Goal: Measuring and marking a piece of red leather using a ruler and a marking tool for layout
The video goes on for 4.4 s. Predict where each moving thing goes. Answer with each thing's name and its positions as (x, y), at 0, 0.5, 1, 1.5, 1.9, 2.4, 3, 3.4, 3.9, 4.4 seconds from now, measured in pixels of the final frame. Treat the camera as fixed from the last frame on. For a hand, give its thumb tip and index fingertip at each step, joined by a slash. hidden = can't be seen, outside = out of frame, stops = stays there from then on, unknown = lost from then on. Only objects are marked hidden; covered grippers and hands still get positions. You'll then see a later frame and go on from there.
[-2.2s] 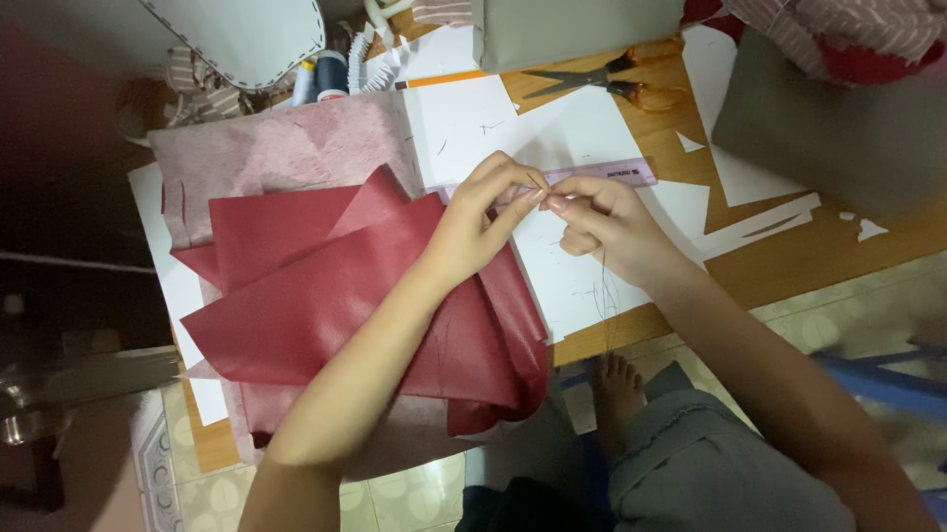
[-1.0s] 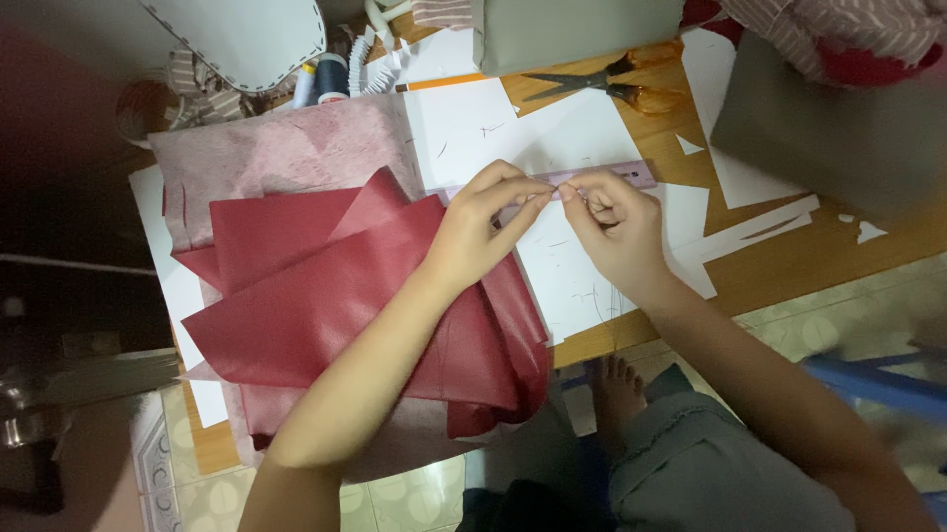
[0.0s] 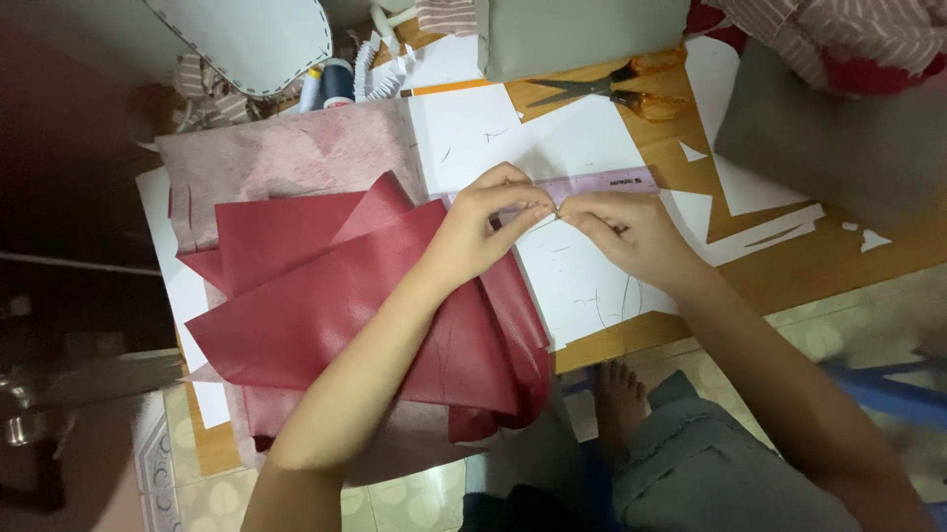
sewing needle with black thread: (558, 211) (561, 201) (551, 188) (550, 205) (563, 185) (547, 209) (558, 201) (563, 202) (548, 207) (548, 221)
right hand: (574, 211)/(554, 203) (577, 200)/(569, 192) (573, 197)/(562, 189) (563, 203)/(554, 198) (582, 188)/(574, 182) (571, 209)/(555, 206) (573, 198)/(564, 193) (573, 202)/(568, 196) (570, 212)/(560, 203) (563, 217)/(548, 210)

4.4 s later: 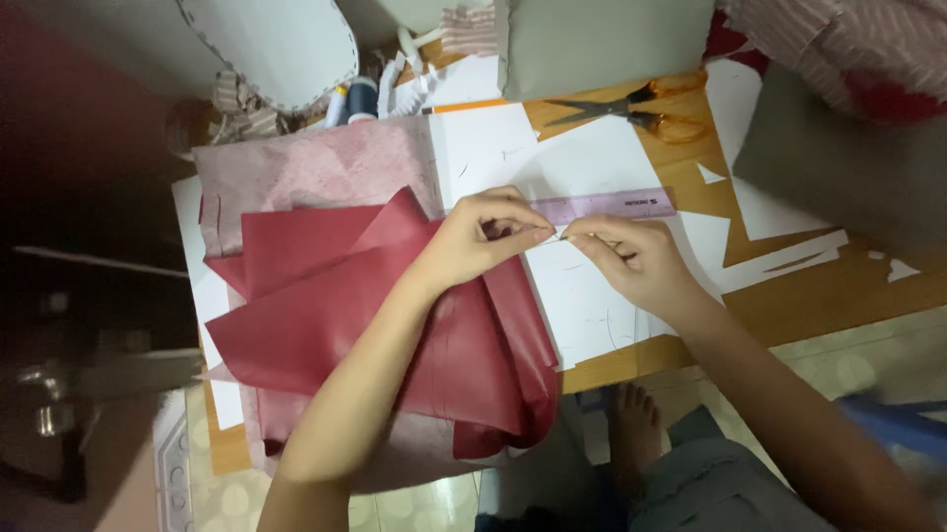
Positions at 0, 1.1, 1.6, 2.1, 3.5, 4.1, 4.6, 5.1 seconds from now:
sewing needle with black thread: (561, 236) (566, 215) (558, 233) (567, 209) (560, 220) (561, 223) (574, 205) (570, 213)
left hand: (544, 238)/(552, 228) (549, 226)/(555, 223) (544, 225)/(553, 222) (545, 221)/(553, 218) stops
right hand: (576, 233)/(561, 225) (588, 223)/(577, 211) (574, 231)/(558, 226) (581, 214)/(572, 206) (585, 221)/(568, 210) (577, 222)/(564, 215) (590, 214)/(580, 203) (592, 220)/(582, 208)

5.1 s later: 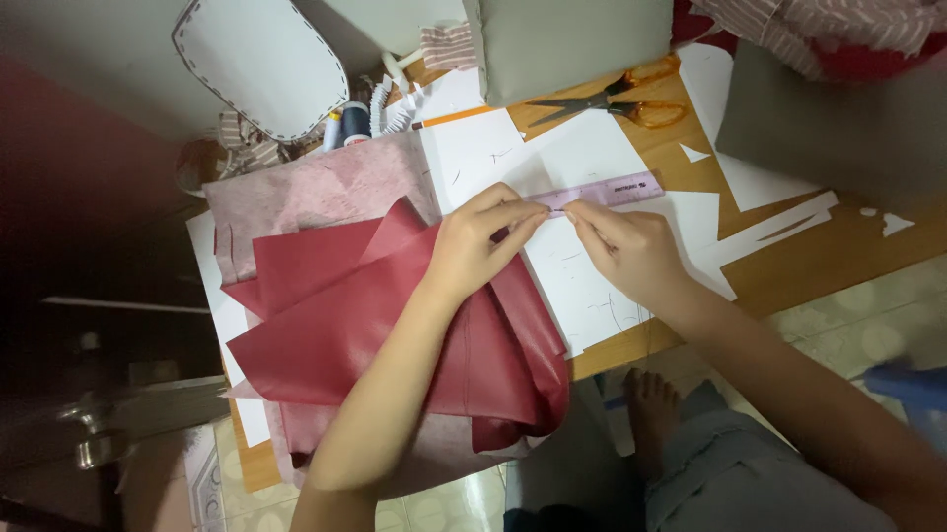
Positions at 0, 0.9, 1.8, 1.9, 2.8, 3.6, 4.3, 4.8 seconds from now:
sewing needle with black thread: (559, 210) (552, 228) (561, 213) (557, 208) (548, 220) (550, 203) (544, 230) (560, 206)
right hand: (582, 215)/(571, 204) (569, 226)/(556, 225) (582, 218)/(571, 208) (581, 219)/(568, 210) (564, 224)/(556, 214) (572, 215)/(562, 200) (565, 232)/(549, 223) (578, 213)/(567, 204)

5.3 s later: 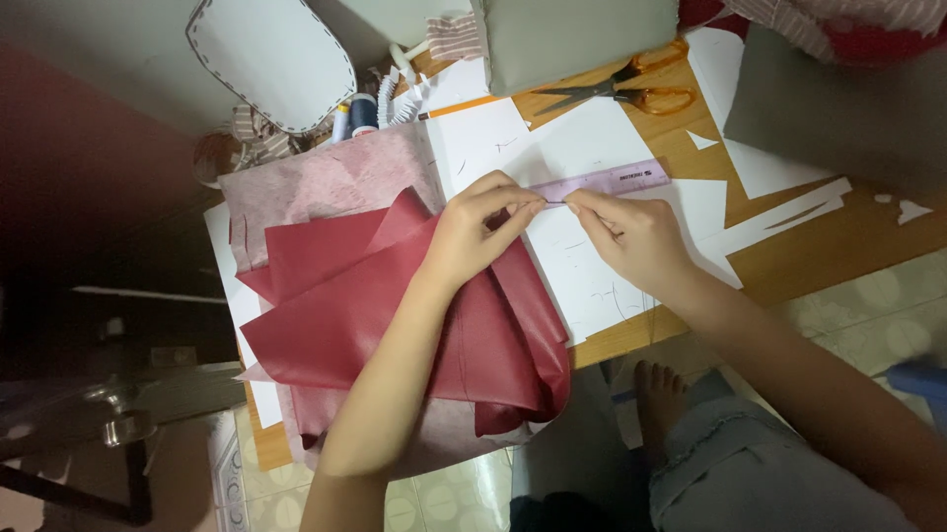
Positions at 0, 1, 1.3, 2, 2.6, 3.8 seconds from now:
sewing needle with black thread: (556, 202) (551, 213) (562, 196) (550, 224) (518, 168) (510, 147)
left hand: (539, 207)/(543, 201) (538, 216)/(544, 212) (544, 219)/(550, 215) (537, 210)/(543, 206) (511, 187)/(517, 185) (491, 175)/(499, 171)
right hand: (584, 208)/(572, 198) (574, 216)/(560, 208) (584, 206)/(571, 195) (573, 221)/(557, 210) (547, 166)/(536, 168) (538, 149)/(523, 146)

